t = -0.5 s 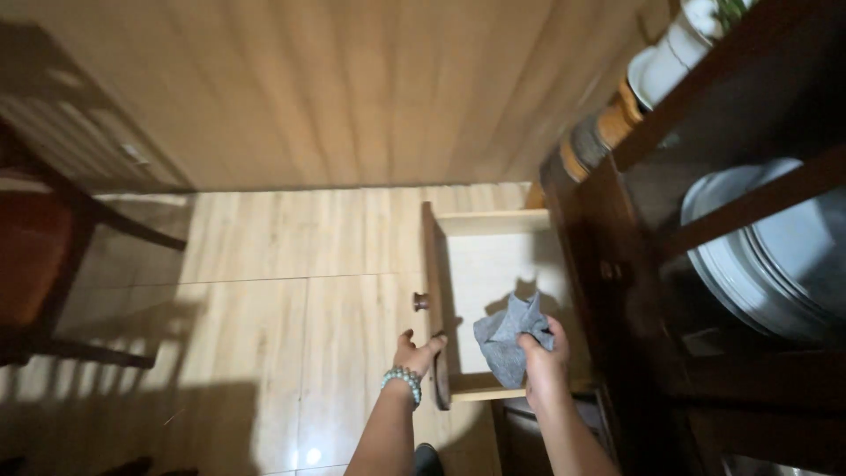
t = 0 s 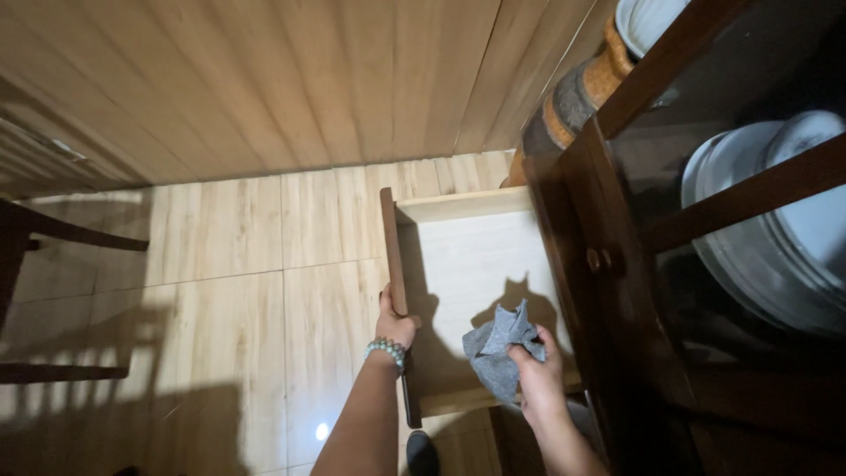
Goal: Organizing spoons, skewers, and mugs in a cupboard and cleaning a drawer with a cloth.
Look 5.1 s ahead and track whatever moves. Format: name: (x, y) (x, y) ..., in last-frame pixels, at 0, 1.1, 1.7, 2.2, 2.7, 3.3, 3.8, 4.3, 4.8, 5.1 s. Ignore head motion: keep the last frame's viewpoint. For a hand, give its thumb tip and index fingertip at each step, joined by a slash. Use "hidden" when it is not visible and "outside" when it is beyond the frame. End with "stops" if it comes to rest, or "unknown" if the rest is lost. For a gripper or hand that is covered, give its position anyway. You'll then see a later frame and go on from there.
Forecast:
wooden drawer with dark brown front: (476, 299) (236, 334) (148, 351) outside outside outside hidden hidden hidden hidden
gray cleaning cloth: (502, 350) (282, 143) outside (24, 220) (83, 293) (252, 266) (287, 255) (321, 245) (264, 221) (280, 244)
left hand: (416, 321)/(388, 283) outside outside outside outside unknown
right hand: (511, 348)/(526, 325) (290, 181)/(274, 120) (12, 397)/outside outside (100, 285)/(84, 275) (257, 275)/(259, 260) outside (274, 263)/(269, 242) (248, 248)/(250, 226) (255, 270)/(245, 249)

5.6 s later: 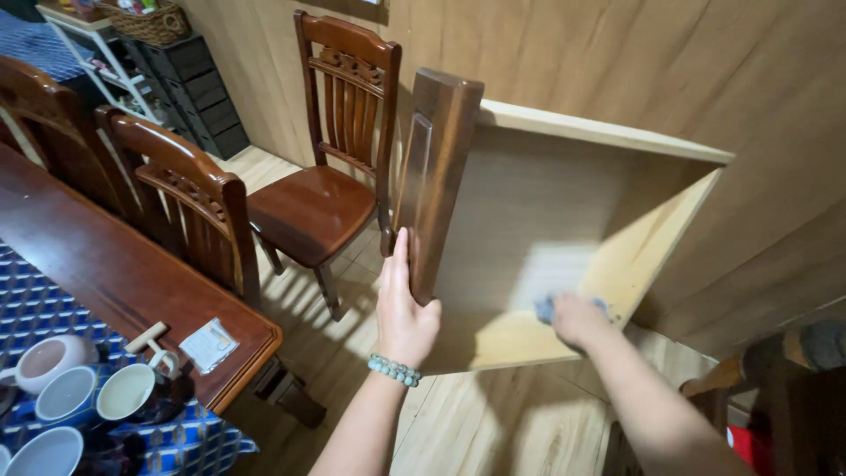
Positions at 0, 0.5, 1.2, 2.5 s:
wooden drawer with dark brown front: (545, 235) (528, 252) (542, 244) (519, 286)
gray cleaning cloth: (555, 309) (511, 333) (471, 258) (620, 149)
left hand: (423, 301)/(398, 227) (420, 310)/(397, 240) (429, 305)/(389, 240) (425, 334)/(405, 265)
right hand: (562, 305)/(556, 297) (512, 337)/(502, 322) (477, 260)/(460, 244) (607, 169)/(598, 147)

